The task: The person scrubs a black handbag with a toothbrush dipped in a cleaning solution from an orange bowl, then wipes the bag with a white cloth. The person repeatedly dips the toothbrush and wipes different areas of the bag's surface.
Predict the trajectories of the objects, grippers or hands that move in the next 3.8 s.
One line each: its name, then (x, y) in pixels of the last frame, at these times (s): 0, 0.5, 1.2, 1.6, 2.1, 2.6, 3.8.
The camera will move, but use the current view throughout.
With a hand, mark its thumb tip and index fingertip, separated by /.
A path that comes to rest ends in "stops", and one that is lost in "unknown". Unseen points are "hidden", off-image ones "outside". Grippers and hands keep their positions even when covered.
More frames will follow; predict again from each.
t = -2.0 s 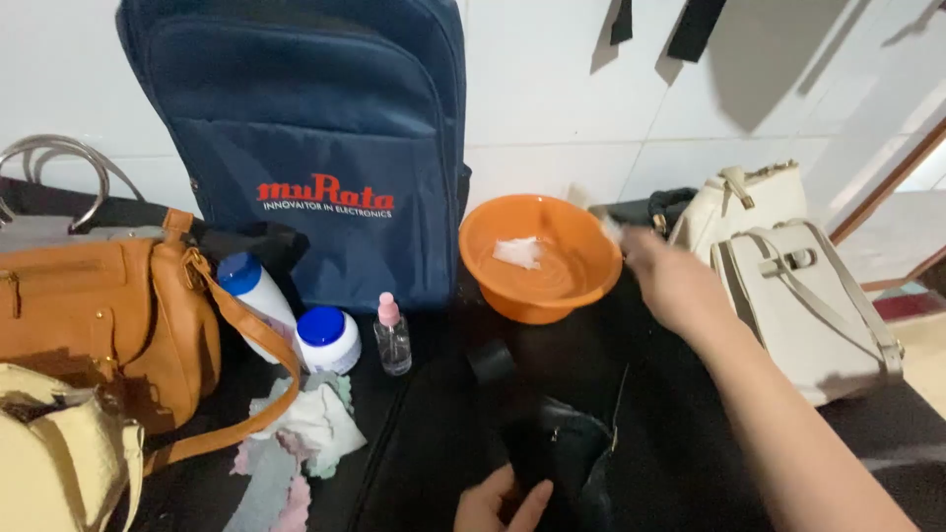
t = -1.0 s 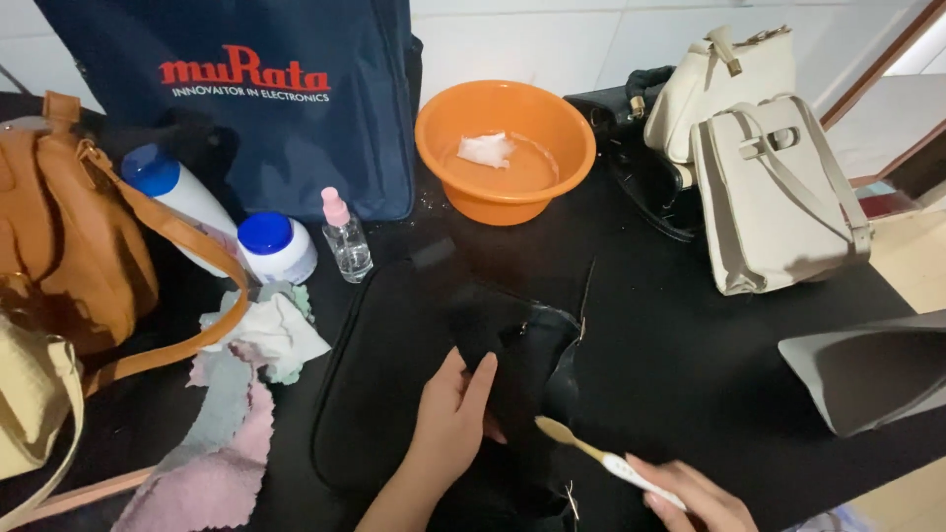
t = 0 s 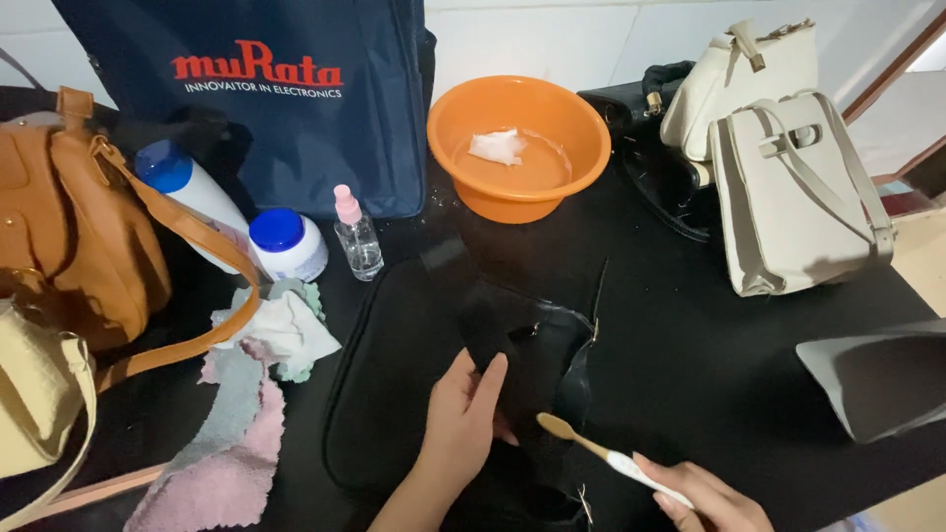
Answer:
wooden-colored toothbrush with white handle: (609, 457) (596, 470) (605, 454) (613, 445) (608, 407) (587, 417) (614, 437)
right hand: (655, 504)/(628, 469) (653, 502)/(627, 460) (653, 499)/(627, 458) (669, 448)/(635, 425) (682, 391)/(633, 392) (664, 391)/(613, 396) (689, 411)/(632, 413)

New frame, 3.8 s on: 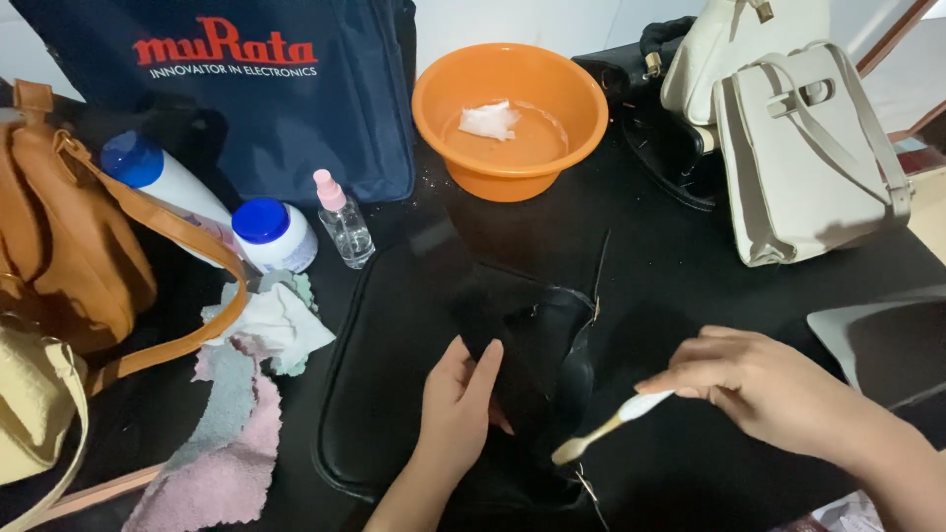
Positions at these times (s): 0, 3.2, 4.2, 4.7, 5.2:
wooden-colored toothbrush with white handle: (619, 417) (576, 447) hidden hidden hidden
left hand: (498, 346)/(501, 370) (485, 345)/(517, 346) (478, 342)/(512, 340) (474, 341)/(508, 335) (469, 338)/(508, 332)
right hand: (696, 387)/(637, 392) (618, 503)/(608, 446) unknown

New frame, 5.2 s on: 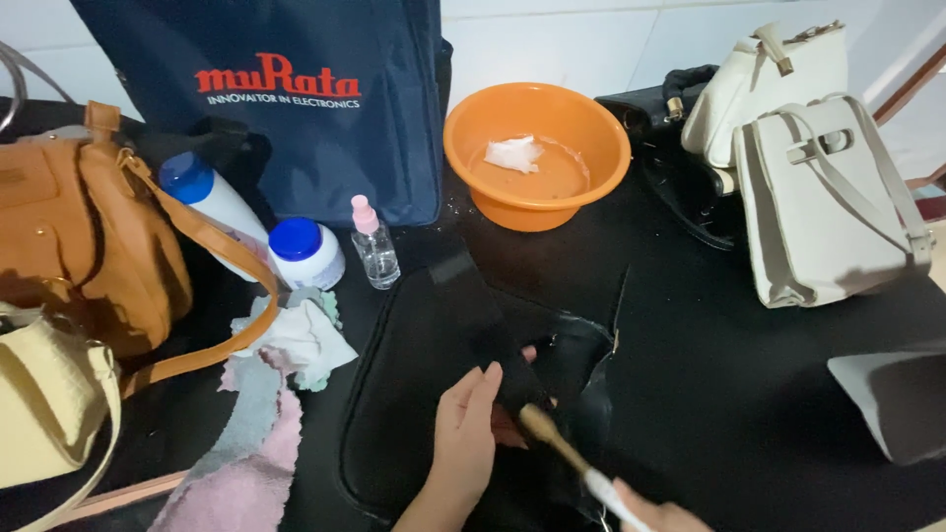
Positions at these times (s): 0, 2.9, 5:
wooden-colored toothbrush with white handle: hidden (572, 461) (590, 434)
left hand: (494, 365)/(531, 361) (494, 370)/(507, 412) (478, 351)/(501, 377)

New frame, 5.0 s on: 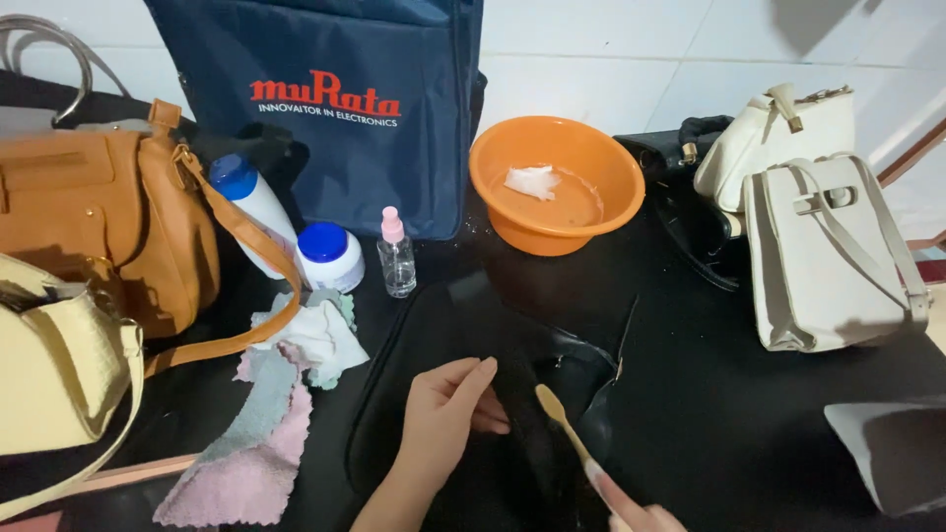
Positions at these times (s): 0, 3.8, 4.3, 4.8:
wooden-colored toothbrush with white handle: (588, 461) (579, 444) (565, 467) (568, 457)
right hand: (610, 522)/(592, 478) (605, 495)/(589, 455) (596, 480)/(587, 454) (587, 473)/(590, 482)

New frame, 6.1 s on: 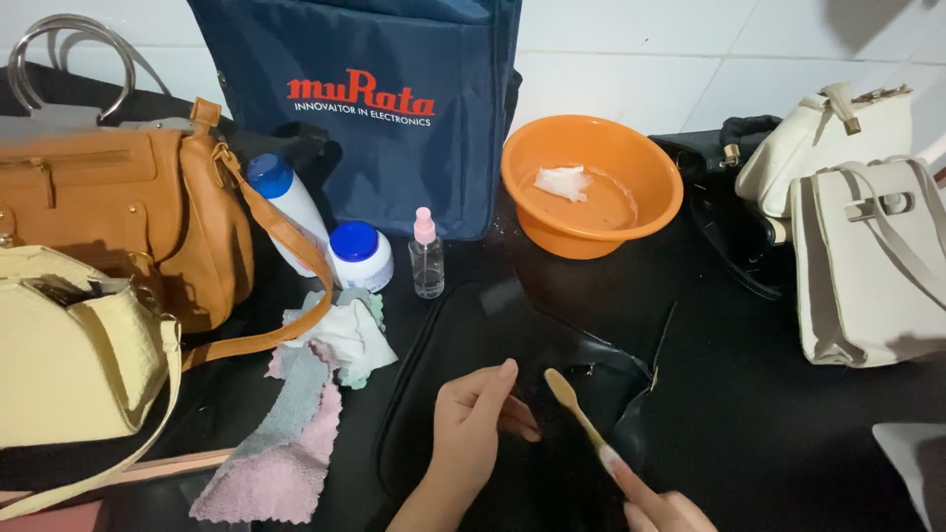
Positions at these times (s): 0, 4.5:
wooden-colored toothbrush with white handle: (602, 448) (604, 429)
right hand: (613, 492)/(603, 481) (623, 490)/(606, 428)

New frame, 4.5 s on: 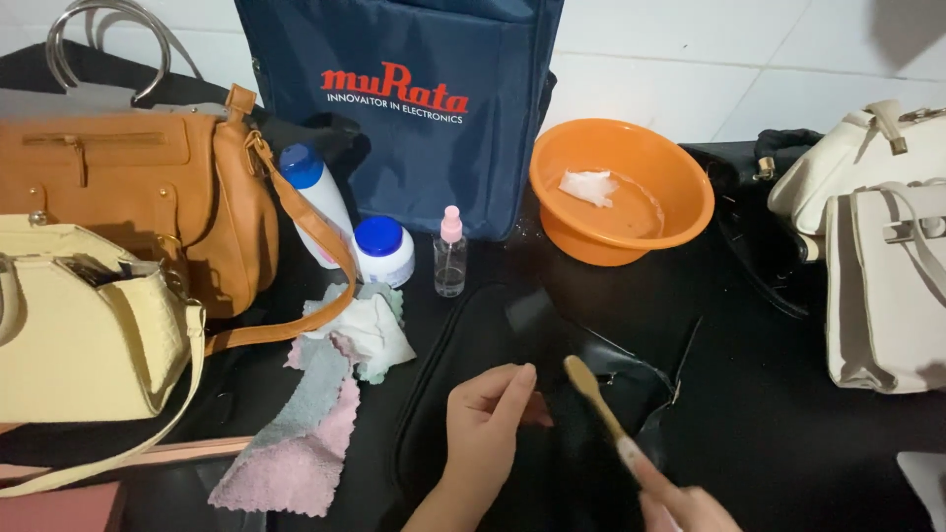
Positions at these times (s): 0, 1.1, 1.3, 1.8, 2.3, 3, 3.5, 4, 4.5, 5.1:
wooden-colored toothbrush with white handle: (621, 439) hidden hidden hidden (638, 458) (659, 293) (695, 442) (646, 527) (690, 492) (668, 431)
left hand: (533, 372)/(551, 396) (524, 373)/(539, 402) (521, 371)/(541, 398) (520, 373)/(542, 398) (524, 375)/(542, 398) (577, 425)/(587, 423) (551, 384)/(570, 379) (536, 373)/(552, 382) (543, 380)/(560, 375) (557, 390)/(557, 412)

